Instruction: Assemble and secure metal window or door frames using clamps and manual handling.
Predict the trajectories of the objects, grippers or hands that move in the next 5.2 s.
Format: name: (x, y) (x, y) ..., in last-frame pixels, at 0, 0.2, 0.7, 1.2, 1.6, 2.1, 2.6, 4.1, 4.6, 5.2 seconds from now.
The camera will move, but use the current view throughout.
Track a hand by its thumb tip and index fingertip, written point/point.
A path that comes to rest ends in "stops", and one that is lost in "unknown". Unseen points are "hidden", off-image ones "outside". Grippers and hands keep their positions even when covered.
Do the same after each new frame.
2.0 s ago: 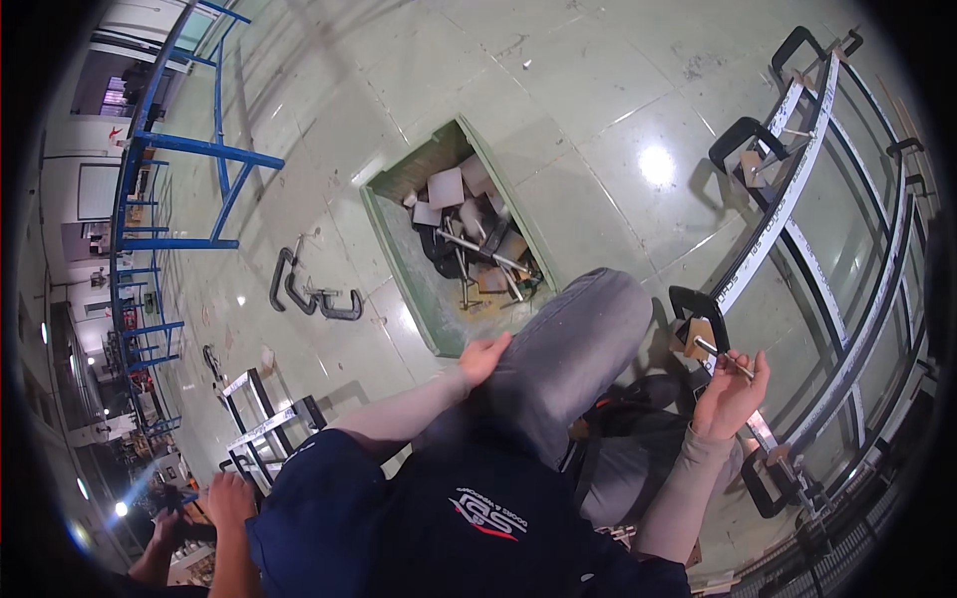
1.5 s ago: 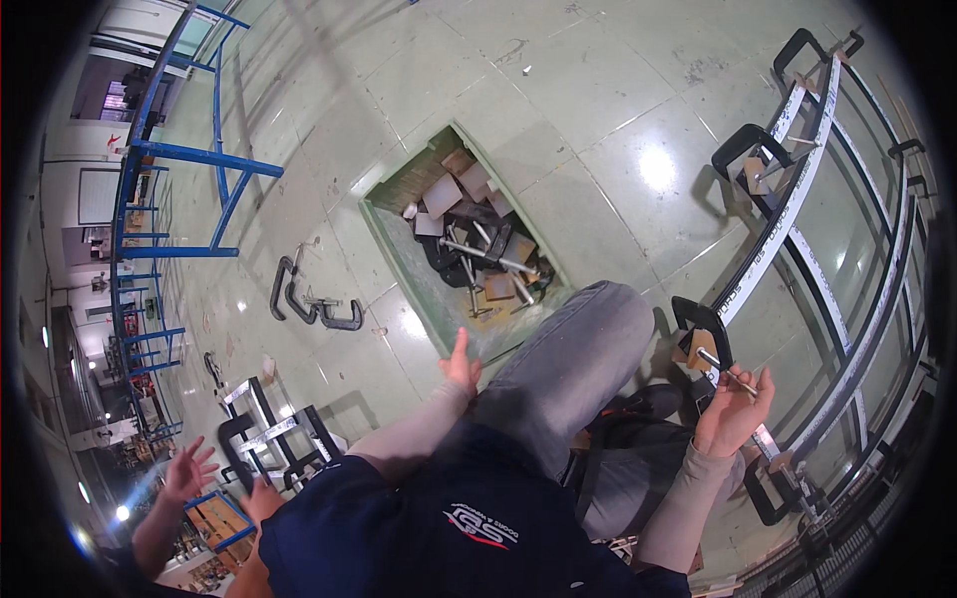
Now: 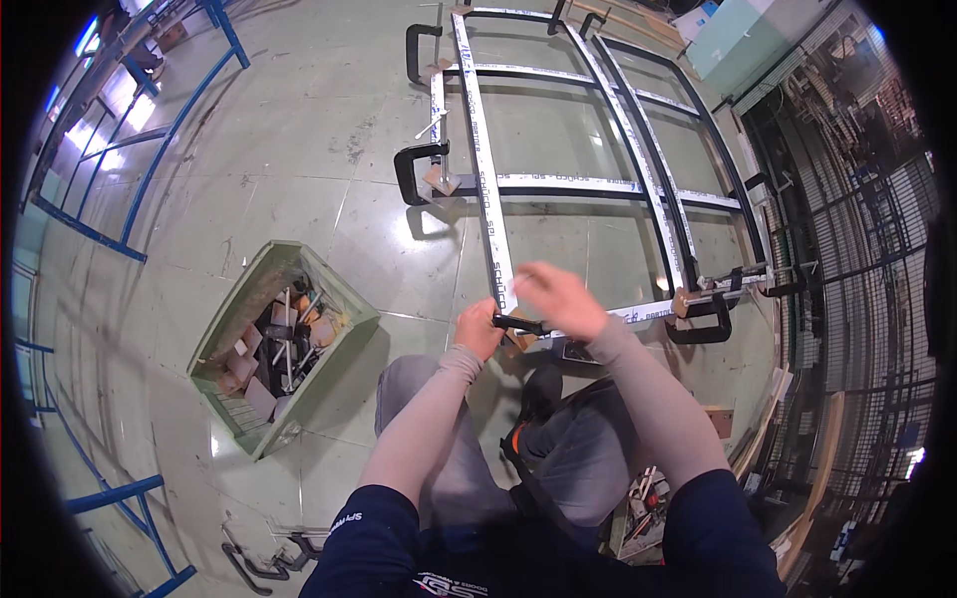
black C-clamp: (517, 324) (513, 315) (502, 323) (508, 326) (477, 333) (282, 312) (296, 328) hidden hidden hidden
square wooden pad: hidden hidden hidden hidden hidden (466, 337) (466, 337) (460, 343) (301, 280) hidden
left hand: (504, 322)/(494, 316) (495, 315)/(486, 307) (494, 327)/(484, 321) (493, 328)/(482, 324) (463, 338)/(450, 331) (236, 331)/(236, 336) (259, 318)/(242, 334) (465, 328)/(462, 339) (309, 289)/(293, 275) (524, 334)/(485, 318)
right hand: (529, 301)/(528, 280) (574, 341)/(592, 319) (522, 329)/(541, 321) (536, 331)/(540, 303) (515, 350)/(515, 325) (499, 356)/(499, 331) (582, 264)/(584, 259) (705, 285)/(681, 271) (659, 273)/(641, 269) (651, 274)/(637, 273)

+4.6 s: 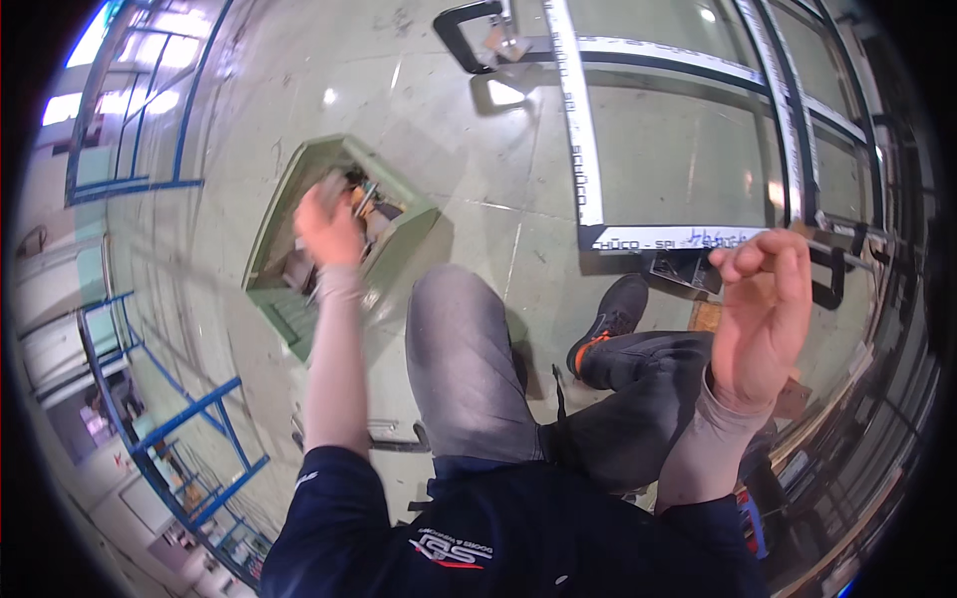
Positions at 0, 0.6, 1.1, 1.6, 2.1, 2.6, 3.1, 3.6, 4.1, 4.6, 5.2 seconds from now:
left hand: (341, 198)/(320, 187) (608, 239)/(566, 211) (598, 225)/(576, 219) (582, 217)/(584, 229) (578, 223)/(584, 232) (579, 222)/(578, 226) (593, 234)/(584, 224) (589, 241)/(588, 224) (597, 237)/(596, 223) (571, 225)/(555, 223) (588, 231)/(575, 220)
right hand: (795, 256)/(770, 237) (784, 255)/(763, 242) (789, 259)/(766, 242) (706, 205)/(690, 197) (594, 219)/(607, 230) (592, 216)/(607, 221) (594, 219)/(609, 223) (598, 232)/(611, 228) (601, 231)/(613, 224) (579, 221)/(586, 222) (655, 207)/(662, 199)

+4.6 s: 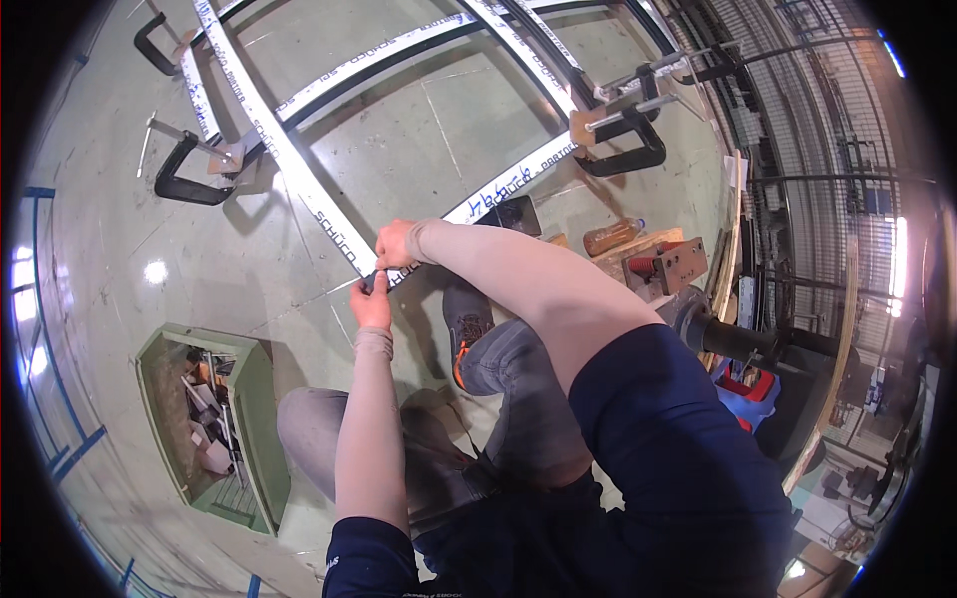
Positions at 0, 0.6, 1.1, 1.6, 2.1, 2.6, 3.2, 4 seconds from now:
left hand: (381, 273)/(370, 278) (398, 268)/(384, 265) (488, 238)/(468, 218) (649, 184)/(636, 173) (638, 164)/(617, 150) (561, 157)/(548, 134) (536, 142)/(523, 134) (510, 135)/(513, 131)
right hand: (380, 268)/(389, 262) (435, 208)/(440, 194) (709, 102)/(695, 123) (701, 104)/(689, 108) (685, 124)/(672, 114) (685, 125)/(675, 125) (660, 92)/(664, 95) (659, 102)/(652, 98)

